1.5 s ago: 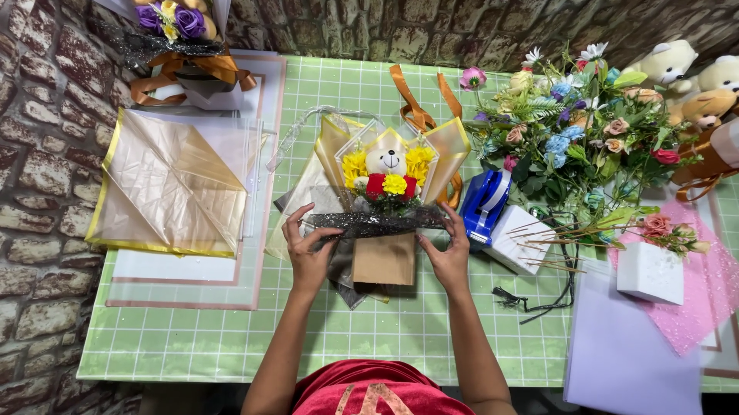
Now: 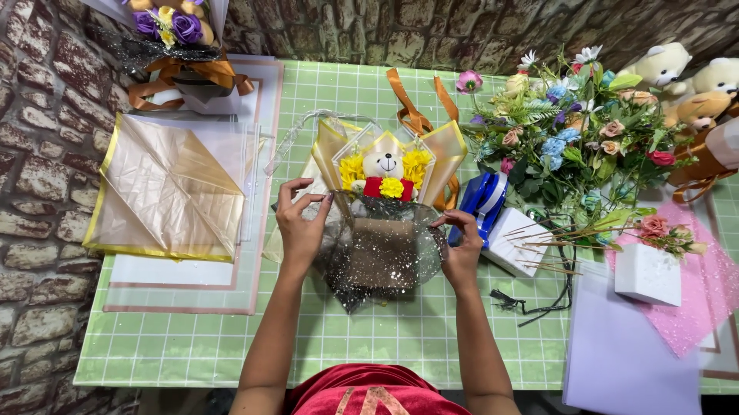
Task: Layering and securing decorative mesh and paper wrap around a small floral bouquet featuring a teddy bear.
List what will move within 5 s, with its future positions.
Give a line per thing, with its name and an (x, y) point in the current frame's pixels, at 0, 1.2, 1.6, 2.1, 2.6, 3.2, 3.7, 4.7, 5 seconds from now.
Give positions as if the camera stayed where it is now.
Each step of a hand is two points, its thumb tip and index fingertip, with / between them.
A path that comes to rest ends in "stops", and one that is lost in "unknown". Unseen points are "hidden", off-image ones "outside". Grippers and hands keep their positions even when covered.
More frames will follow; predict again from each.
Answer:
black glitter-dotted mesh: (379, 251) (375, 235) (381, 239) (382, 239) (383, 238) (383, 238) (385, 218) (385, 211) (385, 210)
left hand: (329, 197)/(325, 201) (311, 211)/(305, 206) (326, 214)/(322, 214) (307, 219)/(306, 209) (331, 241)/(346, 227) (332, 237)/(350, 233) (336, 224)/(333, 233) (338, 211)/(334, 213) (339, 210)/(335, 210)
right hand: (431, 225)/(445, 213) (435, 227)/(443, 209) (456, 218)/(463, 202) (451, 234)/(455, 228) (431, 250)/(426, 241) (426, 250)/(421, 246) (430, 232)/(430, 238) (431, 217)/(438, 222) (428, 216)/(435, 221)

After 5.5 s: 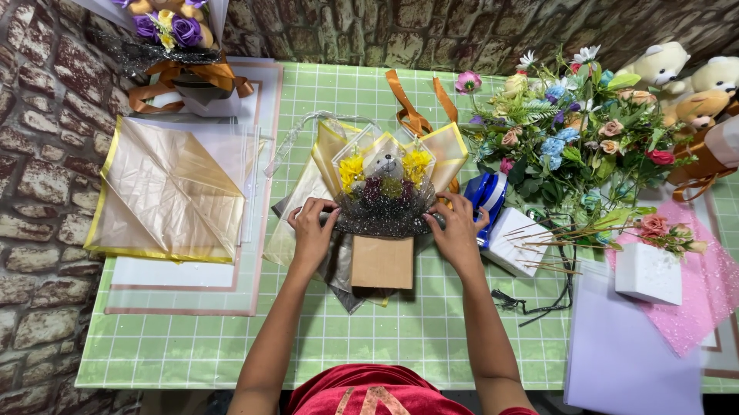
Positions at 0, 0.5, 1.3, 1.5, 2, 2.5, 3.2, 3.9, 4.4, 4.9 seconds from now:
left hand: (339, 210)/(336, 209) (331, 211)/(325, 197) (328, 212)/(319, 198) (369, 232)/(378, 214) (408, 256)/(399, 221) (407, 256)/(398, 220) (405, 257)/(401, 219) (406, 256)/(399, 219) (405, 257)/(400, 220) (397, 254)/(397, 234)
right hand: (425, 217)/(430, 216) (429, 214)/(432, 214) (428, 212)/(431, 211) (426, 212)/(430, 210) (432, 215)/(440, 207) (427, 237)/(429, 232) (427, 200)/(425, 191) (428, 219)/(432, 221) (404, 219)/(414, 220) (411, 218)/(421, 200)

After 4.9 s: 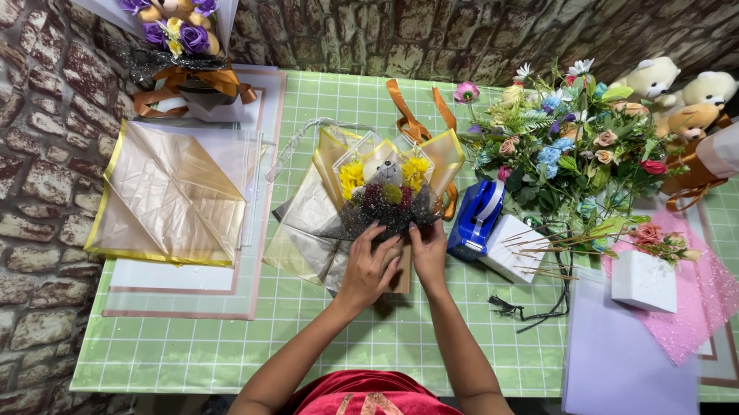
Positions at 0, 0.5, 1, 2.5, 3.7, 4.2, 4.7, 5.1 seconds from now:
black glitter-dotted mesh: (383, 212) (387, 215) (388, 215) (391, 223) stops
left hand: (397, 259)/(397, 239) (379, 245)/(375, 234) (380, 241)/(362, 234) (385, 234)/(379, 224) (388, 238)/(388, 225) (387, 236)/(346, 211) (370, 234)/(376, 224) (374, 237)/(380, 230)
right hand: (410, 223)/(421, 206) (412, 233)/(414, 224) (401, 240)/(406, 230) (409, 234)/(427, 223) (403, 231)/(407, 227) (411, 225)/(413, 212) (408, 229)/(414, 220) (411, 231)/(420, 217)

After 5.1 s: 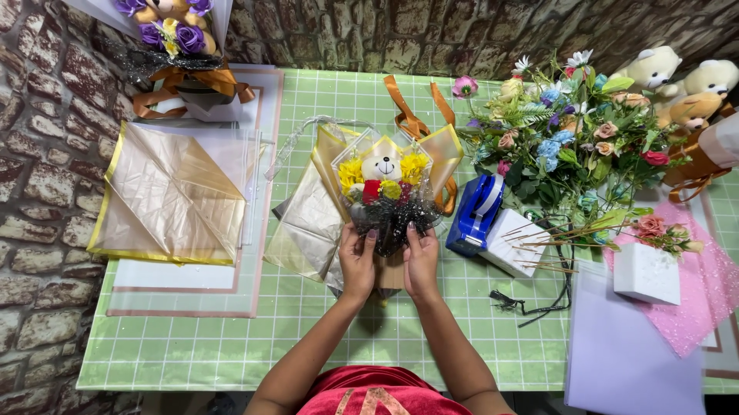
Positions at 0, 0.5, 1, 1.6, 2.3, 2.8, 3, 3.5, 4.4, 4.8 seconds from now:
left hand: (373, 232)/(379, 226) (371, 228)/(360, 229) (384, 236)/(394, 235) (371, 222)/(371, 217) (365, 220)/(348, 215) (390, 225)/(389, 222) (387, 231)/(360, 215) (403, 239)/(395, 219) (380, 218)/(383, 225) (379, 231)/(361, 212)
right hand: (411, 226)/(419, 212) (401, 221)/(413, 208) (409, 224)/(418, 210) (402, 225)/(408, 210) (381, 236)/(405, 208) (389, 229)/(400, 222) (391, 226)/(402, 223) (395, 239)/(396, 216) (388, 230)/(392, 228) (392, 223)/(392, 233)

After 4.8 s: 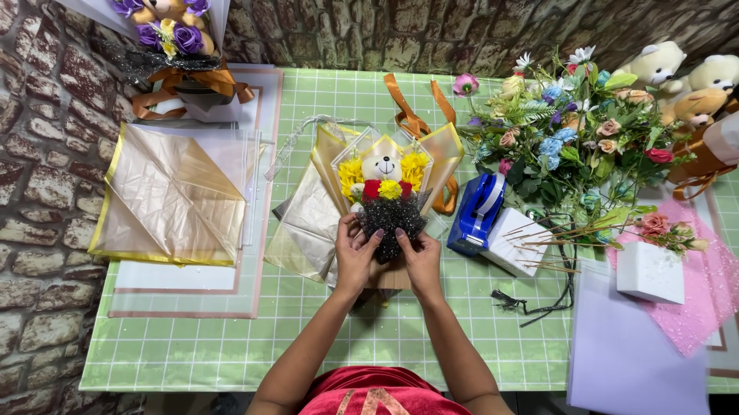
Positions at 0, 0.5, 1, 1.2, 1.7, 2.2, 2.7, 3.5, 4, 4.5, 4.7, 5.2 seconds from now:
black glitter-dotted mesh: (389, 224) (391, 222) (390, 223) (387, 223) (387, 227) (385, 222) (385, 213) (379, 210) stops
left hand: (379, 231)/(361, 213) (371, 229)/(367, 200) (386, 234)/(379, 220) (384, 232)/(360, 204) (389, 239)/(355, 203) (380, 231)/(377, 212) (382, 225)/(369, 191) (372, 225)/(351, 200) (382, 238)/(399, 208) (394, 236)/(393, 206) stops
right hand: (392, 224)/(392, 234) (391, 223)/(398, 244) (393, 226)/(396, 228) (390, 231)/(406, 214) (394, 237)/(417, 215) (395, 230)/(397, 208) (389, 223)/(402, 189) (384, 223)/(402, 190) (391, 228)/(402, 191) (401, 217)/(405, 191) (400, 217)/(405, 190) (449, 243)/(455, 223)

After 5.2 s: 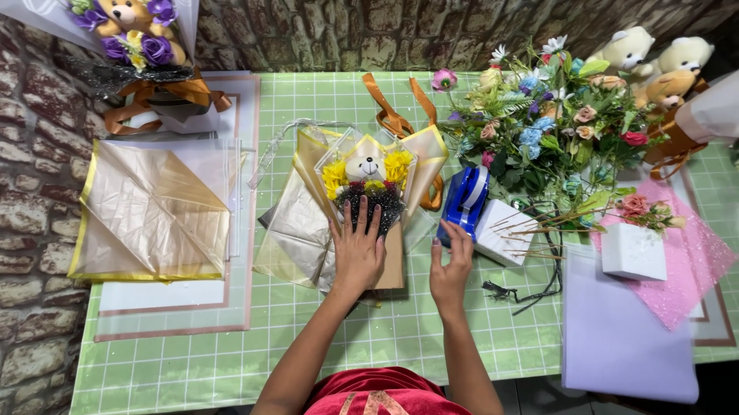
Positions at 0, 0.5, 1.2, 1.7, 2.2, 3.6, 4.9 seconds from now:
strip of clear tape: hidden (472, 218) (467, 234) (462, 256) (465, 258) (363, 237) (347, 229)
left hand: (381, 239)/(380, 206) (383, 240)/(383, 207) (382, 239)/(382, 207) (383, 239)/(382, 206) (383, 239)/(383, 207) (377, 249)/(365, 203) (338, 226)/(319, 211)
right hand: (437, 241)/(442, 220) (474, 228)/(471, 220) (471, 235)/(463, 237) (451, 262)/(446, 271) (460, 264)/(455, 271) (360, 228)/(358, 235) (359, 225)/(359, 231)

